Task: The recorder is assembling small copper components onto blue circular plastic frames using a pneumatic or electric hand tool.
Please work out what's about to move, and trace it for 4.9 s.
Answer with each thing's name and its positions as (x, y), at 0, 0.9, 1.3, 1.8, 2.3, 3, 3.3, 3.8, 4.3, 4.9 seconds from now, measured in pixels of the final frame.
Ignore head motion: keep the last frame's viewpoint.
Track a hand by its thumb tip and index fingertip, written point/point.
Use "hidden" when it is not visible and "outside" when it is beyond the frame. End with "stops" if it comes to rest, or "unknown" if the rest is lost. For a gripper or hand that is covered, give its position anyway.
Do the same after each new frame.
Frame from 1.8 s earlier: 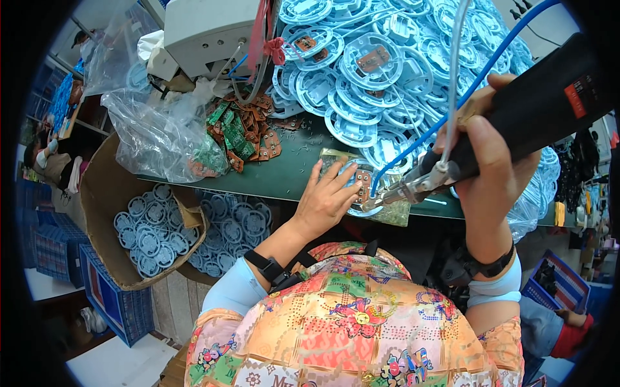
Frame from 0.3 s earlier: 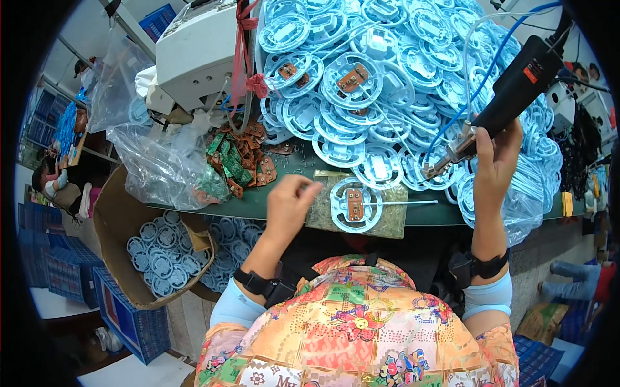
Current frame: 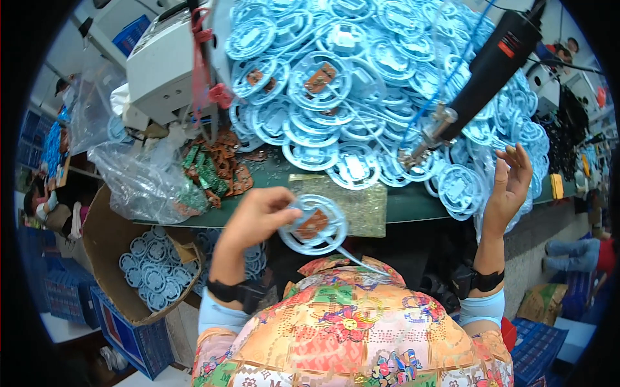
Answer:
blue round frame with copper board and rod: (314, 224) (286, 43) stops
blue round plastic frame: (460, 189) (459, 190) (459, 192) (452, 197) (472, 184) (370, 210) (349, 217) (340, 217) (339, 213) (328, 210)
small copper circuit board: hidden hidden hidden (241, 179) (243, 177) (225, 159) (303, 212) (312, 215) (308, 206) (292, 213)
left hand: (298, 210)/(295, 205) (264, 40)/(265, 43) (250, 129)/(252, 117) (273, 199)/(272, 193) (245, 185)/(241, 177) (219, 162)/(223, 154) (299, 215)/(298, 207) (308, 220)/(309, 211) (306, 213)/(306, 204) (288, 217)/(285, 210)
right hand: (499, 161)/(515, 145) (462, 220)/(466, 191) (464, 220)/(472, 200) (452, 222)/(460, 200) (478, 205)/(480, 191) (381, 232)/(378, 215) (365, 243)/(355, 226) (365, 237)/(354, 224) (357, 243)/(347, 228) (358, 227)/(349, 211)

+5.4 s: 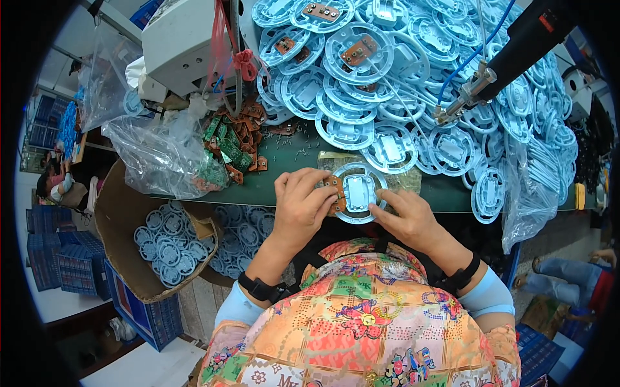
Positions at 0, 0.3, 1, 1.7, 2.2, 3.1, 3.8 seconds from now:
small copper circuit board: (336, 194) (353, 196) (352, 193) (359, 194) stops
thin light blue plastic rod: hidden hidden hidden hidden (434, 191) (432, 200) (414, 198)
left hand: (331, 198)/(332, 189) (349, 201)/(352, 192) (346, 203)/(350, 190) (355, 206)/(356, 191) (350, 214)/(353, 194) (362, 222)/(353, 189) (365, 224)/(357, 191)
right hand: (382, 220)/(374, 206) (379, 225)/(373, 209) (402, 214)/(400, 199) (546, 167)/(547, 166) (442, 199)/(439, 189) (418, 198)/(416, 191) (400, 202)/(400, 195)

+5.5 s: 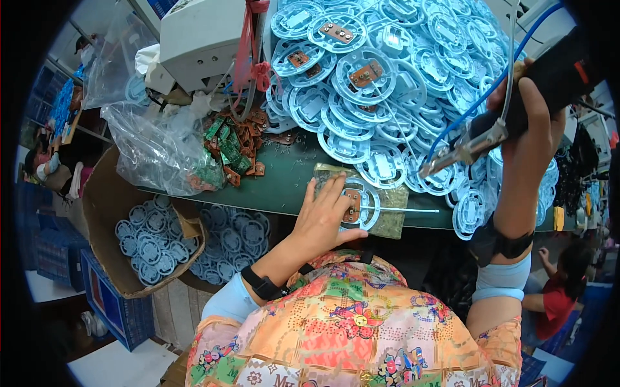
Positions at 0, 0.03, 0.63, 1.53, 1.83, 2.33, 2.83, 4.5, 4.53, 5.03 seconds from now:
black electric screwdriver: (523, 106) (518, 112) (525, 142) (480, 129) (475, 127) (476, 107) (469, 107) (496, 142) (496, 142) (511, 142)
left hand: (359, 232)/(351, 203) (360, 230)/(351, 202) (351, 211)/(350, 204) (353, 211)/(351, 205) (351, 211)/(351, 204) (351, 213)/(353, 204) (352, 213)/(355, 204) (351, 207)/(350, 200) (351, 206)/(350, 199) (342, 220)/(345, 197)
right hand: (523, 84)/(517, 64) (521, 88)/(515, 65) (524, 125)/(512, 76) (447, 116)/(454, 82) (433, 132)/(439, 91) (441, 95)/(445, 58) (434, 89)/(439, 62) (471, 133)/(476, 84) (472, 133)/(475, 84) (514, 115)/(513, 73)

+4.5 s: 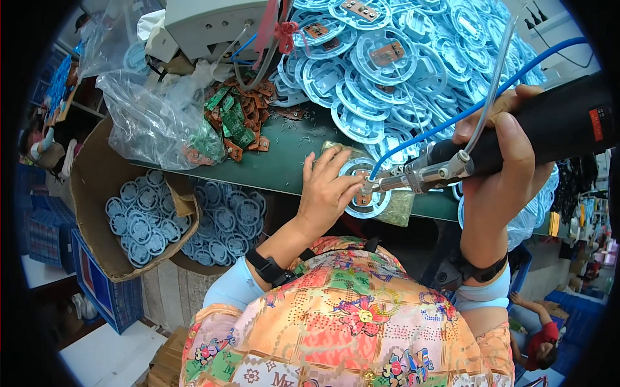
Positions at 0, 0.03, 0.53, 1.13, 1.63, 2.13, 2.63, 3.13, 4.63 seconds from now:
black electric screwdriver: (518, 137) (519, 138) (531, 140) (517, 157) (520, 156) (513, 152) (512, 168) (527, 152) (527, 125)
left hand: (358, 190)/(358, 183) (358, 189)/(357, 182) (348, 204)/(354, 180) (358, 219)/(363, 195) (357, 206)/(358, 202) (355, 221)/(363, 195) (359, 219)/(363, 192) (358, 218)/(361, 192) (266, 191)/(257, 175)
right hand: (510, 123)/(513, 77) (511, 123)/(513, 77) (546, 113)/(544, 74) (503, 145)/(506, 91) (511, 144)/(511, 90) (497, 144)/(503, 92) (489, 154)/(502, 107) (521, 149)/(528, 94) (527, 121)/(528, 103)

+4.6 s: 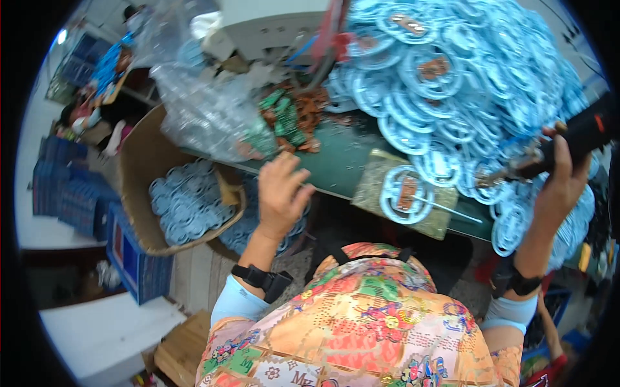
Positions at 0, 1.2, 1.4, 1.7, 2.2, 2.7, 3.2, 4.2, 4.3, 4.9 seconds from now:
black electric screwdriver: (562, 145) (537, 123) stops
brown cardboard box of blue frames: (177, 184) (177, 184) (174, 195) (174, 185) (164, 190) (165, 220) (155, 254) (212, 322) (225, 316) (257, 309)
left hand: (311, 189)/(304, 173) (260, 226)/(254, 229) (197, 240)/(193, 249) (133, 206)/(112, 208) (106, 214)/(104, 215) (100, 253)/(97, 253) (76, 273)/(73, 269) (166, 345)/(166, 344) (194, 345)/(195, 342) (322, 310)/(323, 313)
right hand: (561, 140)/(563, 122) (432, 269)/(432, 261) (421, 276)/(422, 268) (398, 270)/(401, 262) (389, 269)/(389, 261) (397, 269)/(396, 262) (399, 262)/(398, 255) (395, 268)/(394, 261) (395, 268)/(393, 260) (454, 292)/(456, 284)

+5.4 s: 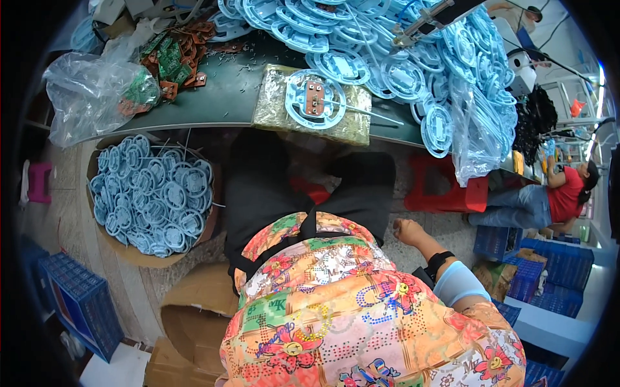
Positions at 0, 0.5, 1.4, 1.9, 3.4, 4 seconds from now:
brown cardboard box of blue frames: (199, 314) (242, 317) (320, 312) (339, 293) (414, 197) (417, 192)
left hand: (280, 281)/(281, 284) (249, 286)/(248, 289) (197, 220)/(192, 221) (200, 238)/(196, 239) (181, 205)/(177, 203) (309, 143)/(313, 111)
right hand: (396, 236)/(396, 228) (375, 275)/(377, 270) (310, 331)/(317, 322) (361, 284)/(360, 286) (386, 199)/(385, 196) (472, 43)/(473, 36)

